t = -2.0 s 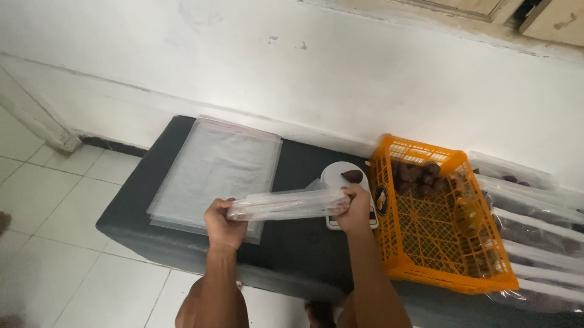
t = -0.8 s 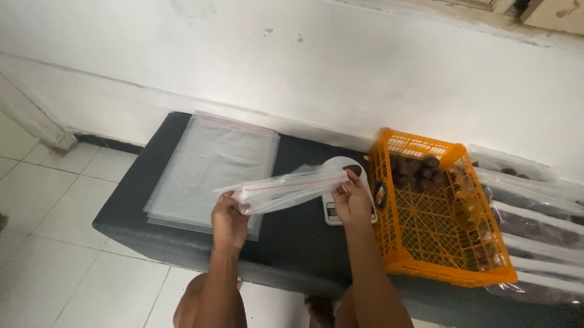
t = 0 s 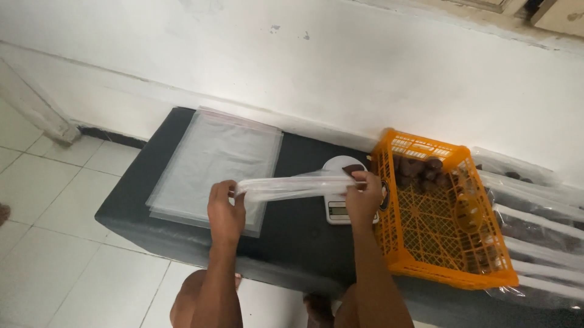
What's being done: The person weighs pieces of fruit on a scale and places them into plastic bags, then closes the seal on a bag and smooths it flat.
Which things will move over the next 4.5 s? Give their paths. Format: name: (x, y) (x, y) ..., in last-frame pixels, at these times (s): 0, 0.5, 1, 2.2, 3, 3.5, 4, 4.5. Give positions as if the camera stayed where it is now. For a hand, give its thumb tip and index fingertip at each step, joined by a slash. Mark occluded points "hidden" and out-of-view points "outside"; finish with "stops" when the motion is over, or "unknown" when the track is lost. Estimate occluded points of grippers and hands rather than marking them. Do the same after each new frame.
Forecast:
clear plastic zip bag: (294, 186) (296, 190) (291, 186) (287, 197) (305, 193) (309, 195) (291, 185) (290, 180)
left hand: (240, 194)/(236, 185) (245, 200)/(240, 185) (236, 197)/(233, 191) (244, 198)/(233, 187) (254, 209)/(253, 197) (268, 216)/(262, 202) (237, 201)/(235, 185) (236, 195)/(232, 184)
right hand: (351, 188)/(353, 174) (345, 192)/(346, 174) (343, 186)/(345, 176) (319, 199)/(324, 197) (351, 192)/(357, 177) (355, 184)/(354, 170) (342, 185)/(346, 174) (342, 182)/(348, 172)

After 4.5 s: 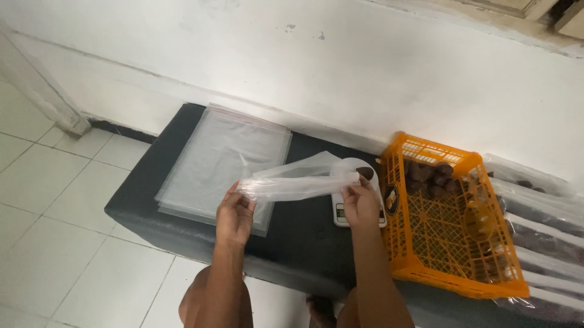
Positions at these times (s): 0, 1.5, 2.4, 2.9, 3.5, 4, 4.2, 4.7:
clear plastic zip bag: (298, 181) (298, 185) (295, 188) (305, 191) (296, 195) (296, 184) (298, 182) (294, 178)
left hand: (244, 194)/(240, 183) (249, 197)/(248, 182) (252, 206)/(260, 192) (267, 210)/(272, 184) (259, 209)/(261, 204) (253, 199)/(243, 181) (267, 196)/(249, 176) (240, 197)/(233, 183)
right hand: (350, 185)/(356, 175) (336, 196)/(348, 172) (329, 190)/(331, 173) (332, 186)/(337, 179) (323, 200)/(328, 200) (348, 193)/(344, 177) (352, 193)/(350, 175) (351, 192)/(349, 178)

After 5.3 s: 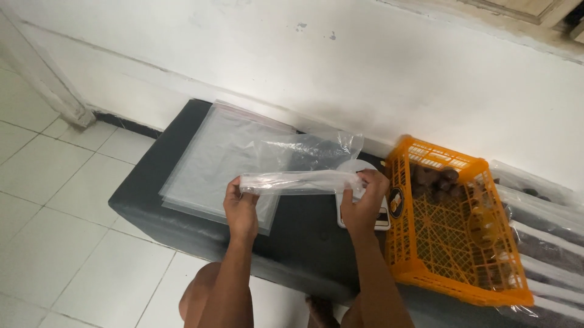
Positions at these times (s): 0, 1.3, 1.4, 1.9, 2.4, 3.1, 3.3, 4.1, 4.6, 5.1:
clear plastic zip bag: (300, 171) (299, 170) (297, 171) (290, 181) (284, 189) (295, 181) (302, 179) (305, 190) (313, 186) (304, 182)
left hand: (254, 185)/(248, 175) (245, 185)/(239, 170) (248, 184)/(240, 165) (258, 187)/(259, 174) (251, 186)/(251, 176) (246, 187)/(244, 177) (258, 185)/(242, 173) (260, 192)/(269, 182) (264, 191)/(255, 182) (249, 190)/(245, 179)
right hand: (351, 183)/(360, 172) (360, 185)/(357, 161) (353, 185)/(348, 164) (313, 196)/(311, 189) (303, 204)/(307, 197) (351, 191)/(350, 179) (359, 189)/(361, 178) (350, 193)/(337, 185) (368, 193)/(366, 183) (356, 195)/(360, 174)

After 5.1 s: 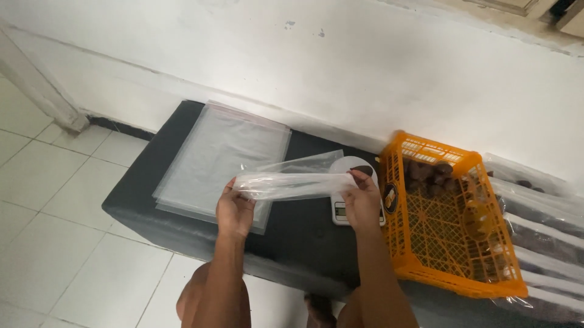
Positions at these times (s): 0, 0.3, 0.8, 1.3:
clear plastic zip bag: (296, 180) (295, 186) (297, 196) (311, 203)
left hand: (241, 191)/(237, 179) (245, 187)/(252, 189) (253, 188)/(251, 191) (284, 197)/(288, 192)
right hand: (347, 192)/(352, 171) (341, 193)/(346, 175) (346, 186)/(346, 192) (347, 196)/(347, 197)

